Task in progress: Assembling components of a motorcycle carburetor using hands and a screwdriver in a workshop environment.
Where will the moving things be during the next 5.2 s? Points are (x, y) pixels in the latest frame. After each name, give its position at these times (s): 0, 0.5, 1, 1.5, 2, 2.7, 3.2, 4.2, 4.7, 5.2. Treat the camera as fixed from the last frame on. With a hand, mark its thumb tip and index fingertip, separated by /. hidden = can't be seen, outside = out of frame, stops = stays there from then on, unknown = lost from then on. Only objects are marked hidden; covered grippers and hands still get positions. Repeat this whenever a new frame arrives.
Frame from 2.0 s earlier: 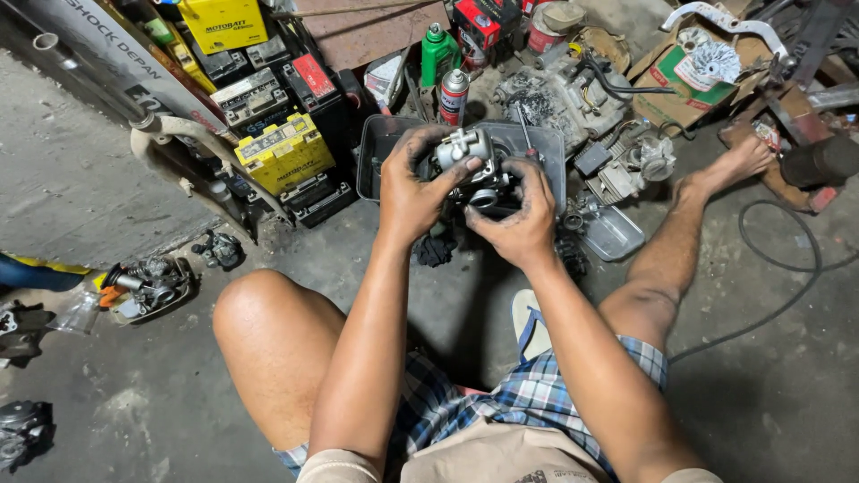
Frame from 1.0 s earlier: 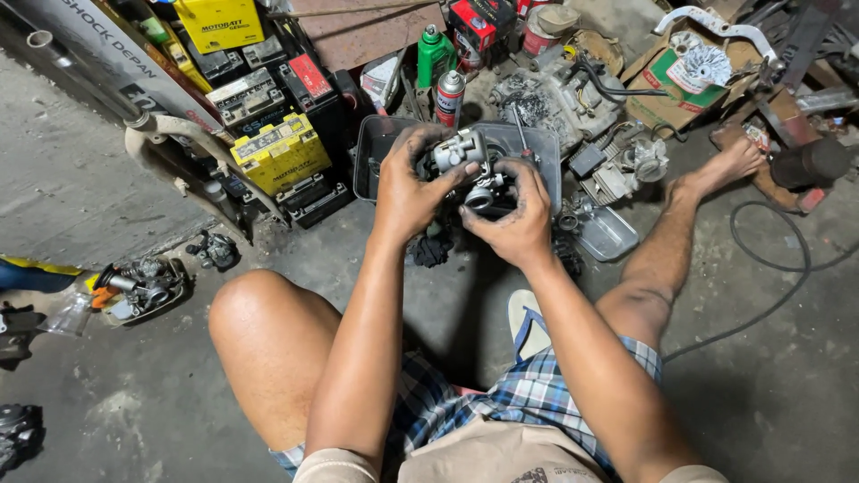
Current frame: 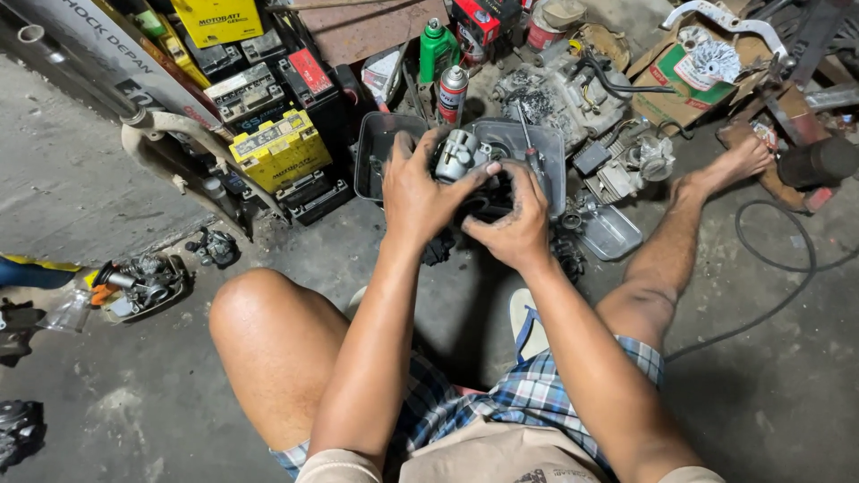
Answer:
silver motorcycle carburetor: (466, 169) (468, 176) (462, 164) (465, 165) (485, 162) (484, 163) (486, 166) (474, 155) (453, 160) (451, 158)
left hand: (489, 171)/(450, 130) (475, 202)/(463, 131) (496, 161)/(432, 127) (497, 173)/(436, 128) (480, 169)/(475, 132) (482, 162)/(473, 126) (482, 173)/(472, 130) (455, 144)/(451, 143) (458, 142)/(423, 152) (450, 147)/(420, 156)
right hand: (470, 211)/(495, 171) (468, 213)/(496, 173) (471, 204)/(497, 177) (472, 209)/(496, 179) (481, 207)/(512, 171) (479, 209)/(511, 170) (479, 208)/(514, 171) (464, 191)/(504, 134) (450, 189)/(478, 136) (521, 166)/(535, 156)

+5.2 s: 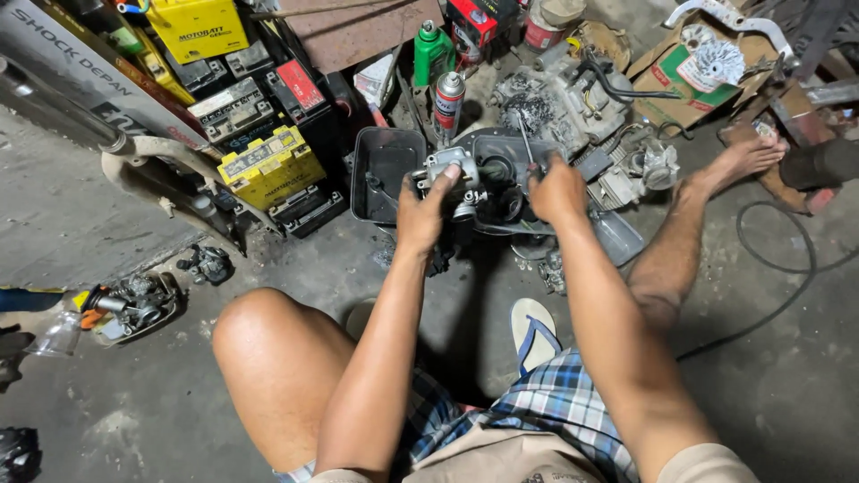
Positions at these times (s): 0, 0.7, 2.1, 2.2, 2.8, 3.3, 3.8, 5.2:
silver motorcycle carburetor: (452, 180) (471, 188) (507, 171) (516, 170) (519, 179) (514, 177) (497, 176) (468, 159)
screwdriver with black and red handle: (532, 164) (496, 155) hidden hidden (489, 144) stops
round black carburetor diaphragm: (497, 170) hidden (581, 161) (583, 162) hidden hidden hidden hidden
left hand: (451, 172)/(419, 176) (476, 175)/(435, 176) (521, 148)/(489, 146) (531, 148)/(499, 148) (518, 167)/(488, 167) (516, 162)/(474, 166) (517, 167)/(465, 165) (464, 148)/(439, 159)
right hand: (523, 181)/(537, 170) (492, 177)/(495, 171) (563, 157)/(562, 148) (565, 158)/(566, 150) (541, 169)/(540, 162) (524, 164)/(540, 155) (535, 188)/(544, 176) (518, 202)/(523, 192)

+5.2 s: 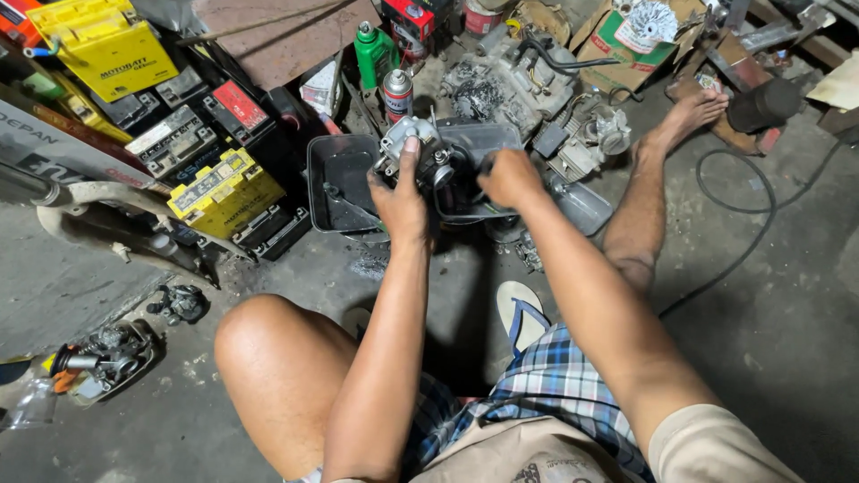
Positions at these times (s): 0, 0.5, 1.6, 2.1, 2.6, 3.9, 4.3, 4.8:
silver motorcycle carburetor: (417, 152) (419, 152) (424, 154) (428, 158) (424, 168) (424, 188) (421, 185) (413, 182)
round black carburetor diaphragm: hidden (488, 144) (462, 150) stops
left hand: (410, 141)/(390, 156) (416, 143)/(381, 165) (420, 138)/(394, 152) (439, 158)/(399, 158) (436, 166)/(399, 166) (453, 191)/(411, 172) (456, 188)/(410, 169) (443, 183)/(401, 168)
right hand: (480, 188)/(484, 177) (499, 139)/(498, 133) (502, 177)/(500, 173) (500, 178)/(499, 171) (496, 182)/(502, 176) (427, 175)/(403, 125) (434, 159)/(429, 146) (421, 162)/(426, 145)

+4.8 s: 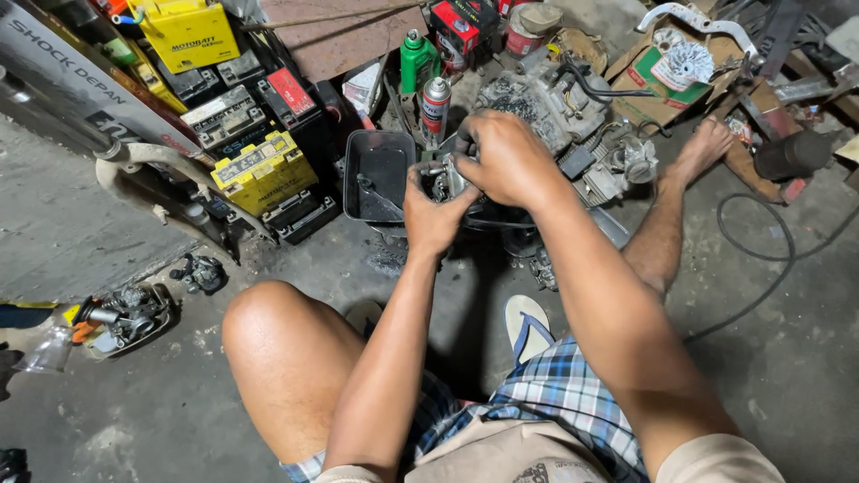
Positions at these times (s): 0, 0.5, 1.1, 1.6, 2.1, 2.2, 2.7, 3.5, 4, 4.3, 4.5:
silver motorcycle carburetor: (448, 180) (452, 181) (448, 182) (462, 178) (433, 173) (428, 173) (425, 180) (476, 210) (470, 217) (478, 220) (479, 221)
screwdriver with black and red handle: (470, 154) (470, 154) (470, 154) (470, 154) (470, 154) (470, 154) (473, 163) (515, 137) (484, 148) (487, 150) (497, 149)
left hand: (478, 183)/(438, 166) (479, 183)/(439, 166) (478, 184)/(439, 166) (480, 179)/(441, 167) (429, 174)/(410, 176) (427, 169)/(396, 177) (417, 178)/(402, 181) (474, 208)/(464, 172) (469, 209)/(450, 187) (488, 222)/(462, 188) (479, 220)/(454, 194)
right hand: (460, 161)/(466, 145) (466, 158)/(462, 142) (456, 163)/(460, 144) (466, 128)/(457, 122) (501, 166)/(504, 165) (488, 186)/(492, 181) (472, 182)/(477, 172) (486, 154)/(488, 134) (452, 167)/(450, 152) (461, 151)/(462, 147) (473, 115)/(473, 122)

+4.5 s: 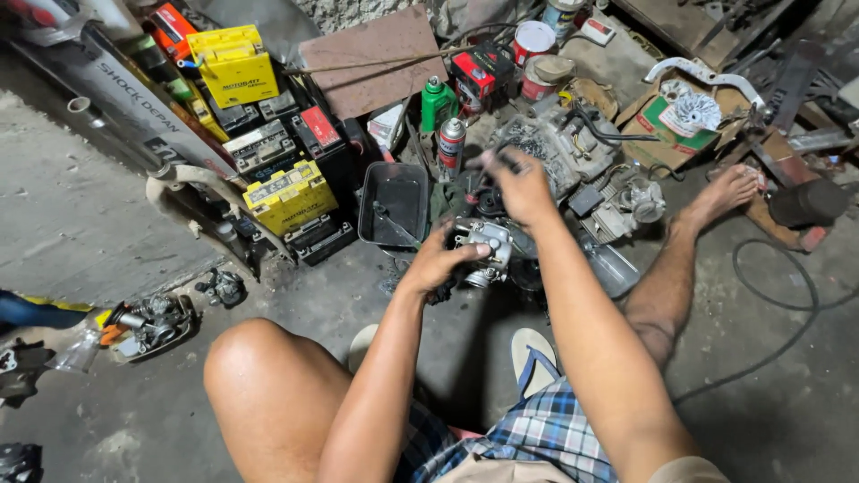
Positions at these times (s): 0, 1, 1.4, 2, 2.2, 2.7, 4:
silver motorcycle carburetor: (483, 250) (489, 247) (494, 251) (497, 252) (492, 251) (487, 244) (424, 203)
screwdriver with black and red handle: (481, 177) (494, 167) (498, 165) (496, 164) (487, 172) (475, 171) (501, 176)
left hand: (482, 248)/(462, 224) (494, 262)/(475, 210) (502, 271)/(481, 213) (507, 275)/(486, 214) (502, 271)/(480, 216) (496, 263)/(471, 213) (432, 205)/(407, 195)
right hand: (479, 152)/(480, 158) (515, 137)/(505, 149) (506, 140)/(503, 146) (488, 158)/(494, 151) (487, 164)/(496, 158) (465, 172)/(481, 171) (515, 204)/(517, 178)

